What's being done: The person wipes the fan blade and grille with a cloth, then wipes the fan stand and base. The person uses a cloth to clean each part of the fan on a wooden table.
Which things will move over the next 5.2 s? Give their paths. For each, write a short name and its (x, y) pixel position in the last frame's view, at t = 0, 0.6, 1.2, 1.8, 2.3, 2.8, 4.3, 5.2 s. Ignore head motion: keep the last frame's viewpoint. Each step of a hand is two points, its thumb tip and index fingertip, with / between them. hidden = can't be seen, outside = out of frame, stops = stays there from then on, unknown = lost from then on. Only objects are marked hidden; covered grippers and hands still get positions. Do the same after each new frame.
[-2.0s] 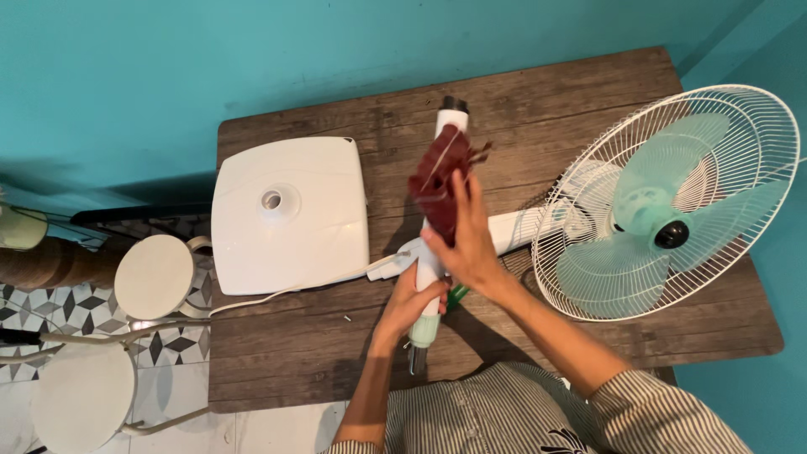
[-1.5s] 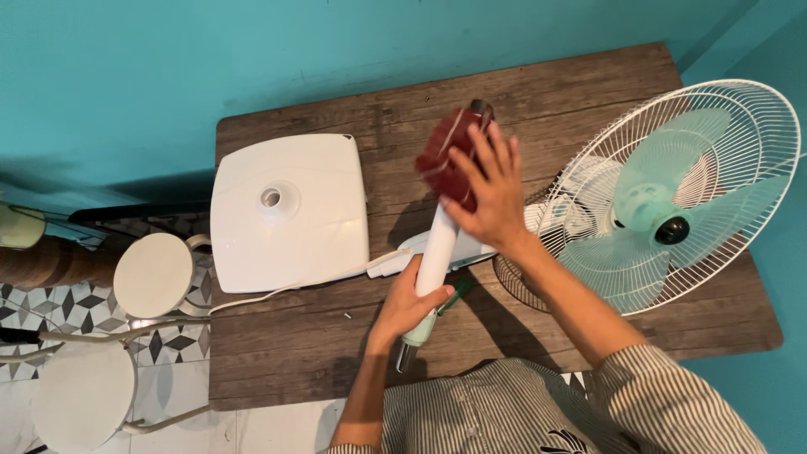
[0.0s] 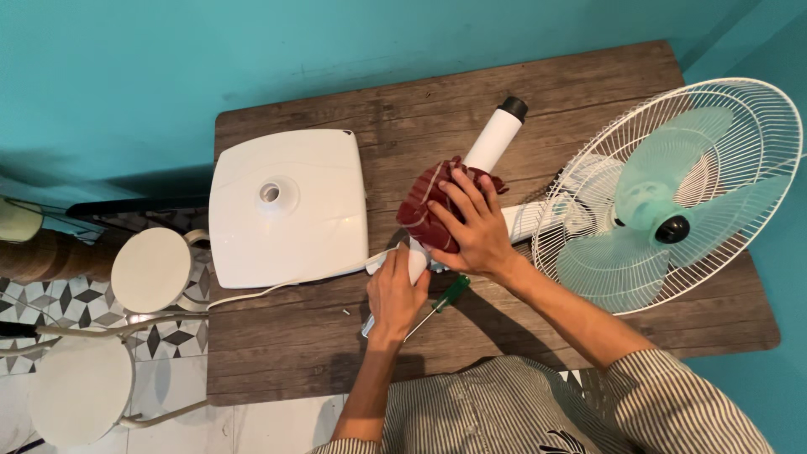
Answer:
white fan pole with mint collar: (444, 217) (438, 222) (432, 226) (447, 229) (454, 237) (455, 222) (451, 195) (452, 189)
maroon checked cloth: (440, 202) (475, 161) (482, 162) (462, 182) (510, 149) (476, 186) (434, 192) (456, 186)
left hand: (426, 269)/(404, 238) (411, 268)/(398, 243) (395, 268)/(383, 247) (439, 273)/(427, 252) (445, 298)/(449, 288) (448, 278)/(460, 273) (413, 255)/(445, 278) (431, 263)/(459, 267)
right hand: (425, 246)/(434, 202) (451, 199)/(470, 158) (460, 195)/(480, 158) (442, 218)/(472, 169) (509, 144)/(503, 134) (467, 179)/(456, 173) (422, 236)/(432, 189) (441, 199)/(450, 139)

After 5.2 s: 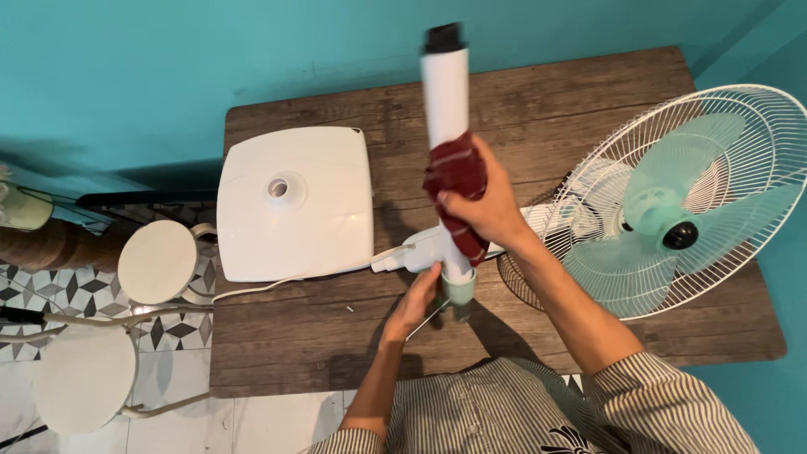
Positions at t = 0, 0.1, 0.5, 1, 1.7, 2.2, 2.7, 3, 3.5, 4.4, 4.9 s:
white fan pole with mint collar: (454, 189) (438, 195) (428, 237) (449, 233) (437, 229) (459, 226) (468, 227) (466, 223) (467, 231) (453, 243) (449, 238)
maroon checked cloth: (458, 187) (442, 201) (438, 227) (452, 230) (488, 170) (506, 154) (529, 150) (527, 159) (518, 165) (479, 189) (495, 179)
left hand: (432, 263)/(459, 268) (416, 256)/(443, 250) (320, 249)/(395, 264) (406, 297)/(419, 281) (432, 320)/(429, 280) (439, 318)/(429, 273) (437, 316)/(423, 271) (433, 278)/(412, 250) (447, 291)/(434, 266) (463, 292)/(461, 285) (450, 284)/(437, 267)
right hand: (443, 199)/(453, 140) (431, 228)/(437, 154) (423, 255)/(387, 241) (433, 263)/(402, 263) (479, 187)/(474, 155) (495, 148)/(531, 116) (523, 125)/(530, 119) (521, 132)/(531, 130) (510, 142)/(510, 137) (462, 185)/(481, 158) (501, 150)/(507, 141)

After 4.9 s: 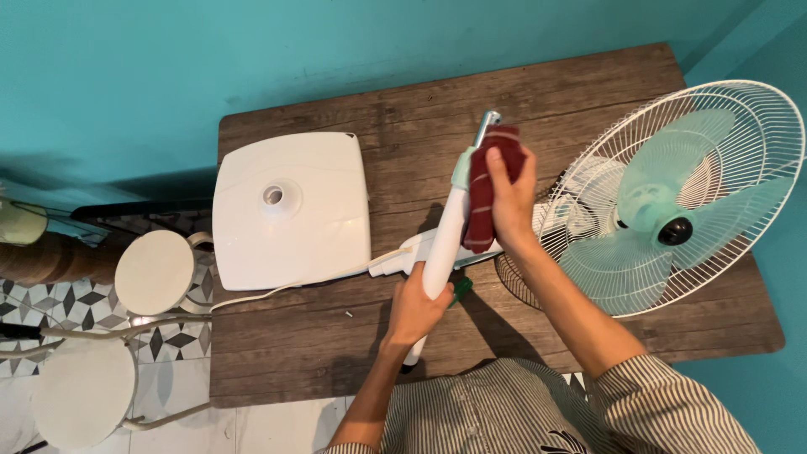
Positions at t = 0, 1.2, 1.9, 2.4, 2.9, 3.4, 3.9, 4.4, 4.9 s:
maroon checked cloth: (492, 179) (466, 188) (477, 191) (491, 179) (491, 152) (450, 172) (451, 170) (444, 191) (457, 202)
left hand: (450, 286)/(436, 269) (460, 287)/(446, 274) (446, 297)/(452, 298) (457, 274)/(443, 251) (451, 279)/(458, 270) (445, 289)/(454, 278) (441, 292)/(453, 285) (437, 272)/(450, 282) (433, 268)/(455, 287)
right hand: (497, 150)/(503, 141) (449, 204)/(461, 165) (478, 166)/(460, 167) (491, 157)/(491, 154) (487, 153)/(517, 115) (437, 208)/(450, 163) (438, 195)/(460, 149) (444, 194)/(465, 153) (444, 197)/(444, 186)

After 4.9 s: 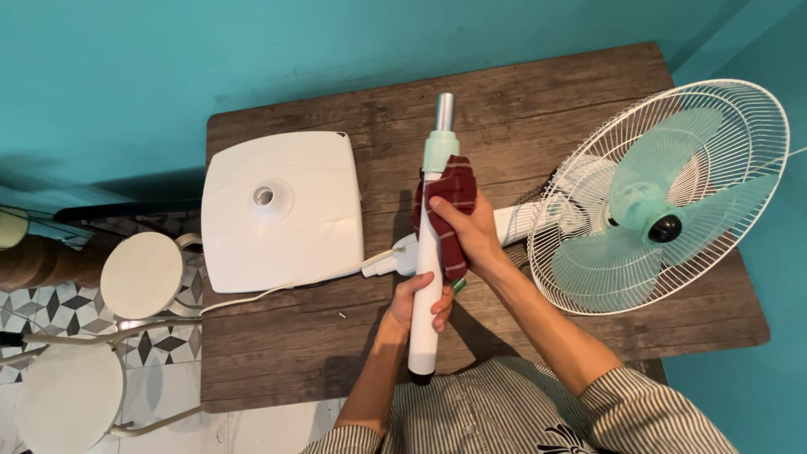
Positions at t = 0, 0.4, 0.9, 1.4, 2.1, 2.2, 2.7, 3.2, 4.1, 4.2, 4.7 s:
white fan pole with mint collar: (430, 242) (458, 198) (459, 188) (459, 208) (447, 198) (447, 198) (445, 187) (447, 184) (444, 193) (434, 210) (402, 224)
maroon checked cloth: (449, 206) (484, 172) (454, 188) (441, 199) (433, 216) (436, 212) (434, 219) (444, 210) (456, 246) (456, 260) (443, 273)
left hand: (426, 271)/(448, 290) (430, 264)/(447, 257) (420, 256)/(440, 242) (418, 273)/(435, 258) (415, 259)/(437, 265) (420, 259)/(436, 261) (423, 253)/(435, 251) (443, 274)/(431, 236) (417, 251)/(424, 248) (401, 232)/(406, 218) (370, 194)/(389, 192)
right hand: (435, 200)/(436, 190) (468, 161)/(478, 148) (434, 207)/(472, 157) (435, 226)/(439, 187) (423, 245)/(442, 201) (428, 228)/(448, 188) (434, 228)/(454, 188) (442, 196)/(459, 164) (442, 248)/(448, 214) (440, 264)/(442, 224) (430, 286)/(428, 233)

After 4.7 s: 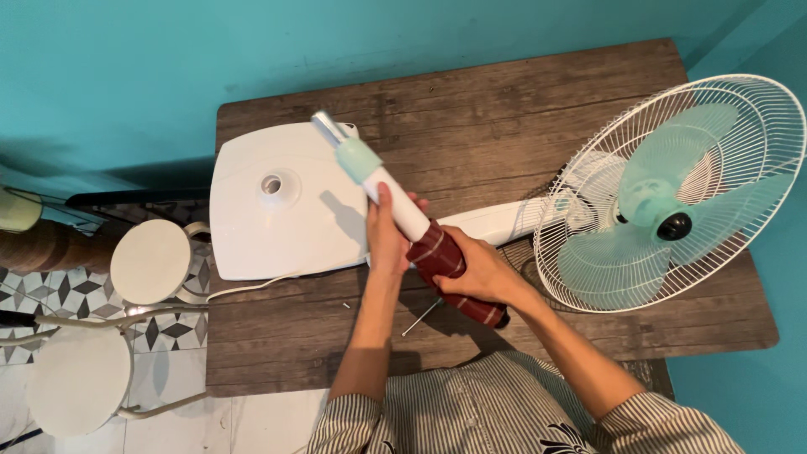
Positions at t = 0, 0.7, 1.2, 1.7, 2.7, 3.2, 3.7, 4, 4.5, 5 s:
white fan pole with mint collar: (411, 219) (363, 231) (351, 229) (352, 232) (413, 273) (418, 286) (411, 269) (405, 271) (403, 287) (387, 304)
maroon checked cloth: (451, 270) (478, 282) (470, 281) (461, 297) (461, 208) (464, 216) (476, 201) (480, 200) (491, 224) (488, 245)
left hand: (379, 189)/(398, 187) (282, 214)/(323, 201) (300, 217)/(331, 204) (322, 210)/(349, 204) (435, 281)/(429, 254) (432, 301)/(437, 300) (441, 272)/(427, 254) (428, 276)/(417, 247) (427, 306)/(431, 297) (418, 318)/(420, 308)
right hand: (438, 283)/(437, 230) (470, 267)/(459, 256) (462, 251)/(460, 270) (445, 270)/(467, 265) (449, 204)/(451, 185) (458, 213)/(449, 198) (466, 178)/(474, 176) (471, 179)/(475, 175) (496, 210)/(480, 205) (477, 240)/(470, 223)

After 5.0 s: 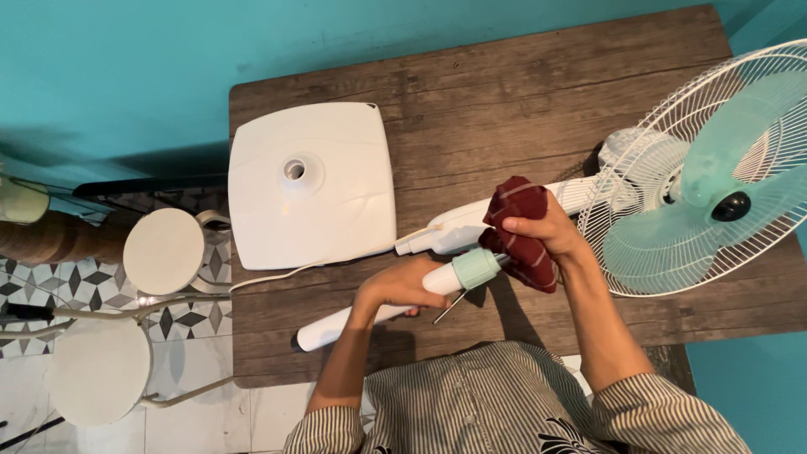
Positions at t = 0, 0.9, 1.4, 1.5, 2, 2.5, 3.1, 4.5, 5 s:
white fan pole with mint collar: (416, 291) (404, 291) (390, 309) (389, 307) (386, 307) (381, 311) stops
maroon checked cloth: (520, 230) (536, 226) (536, 250) (533, 254) (518, 270) (511, 282) (502, 272) (508, 269) (506, 261)
left hand: (446, 306)/(447, 296) (440, 291)/(426, 265) (420, 302)/(420, 278) (420, 302)/(420, 277) (420, 303)/(420, 277) (423, 309)/(416, 278) (394, 260)/(382, 236) (411, 276)/(384, 254) (392, 261)/(370, 247)
right hand: (509, 225)/(499, 208) (549, 205)/(545, 189) (561, 225)/(542, 216) (558, 229)/(536, 219) (551, 242)/(522, 233) (554, 256)/(523, 247) (542, 254)/(513, 244) (535, 262)/(515, 252) (519, 268)/(516, 235)

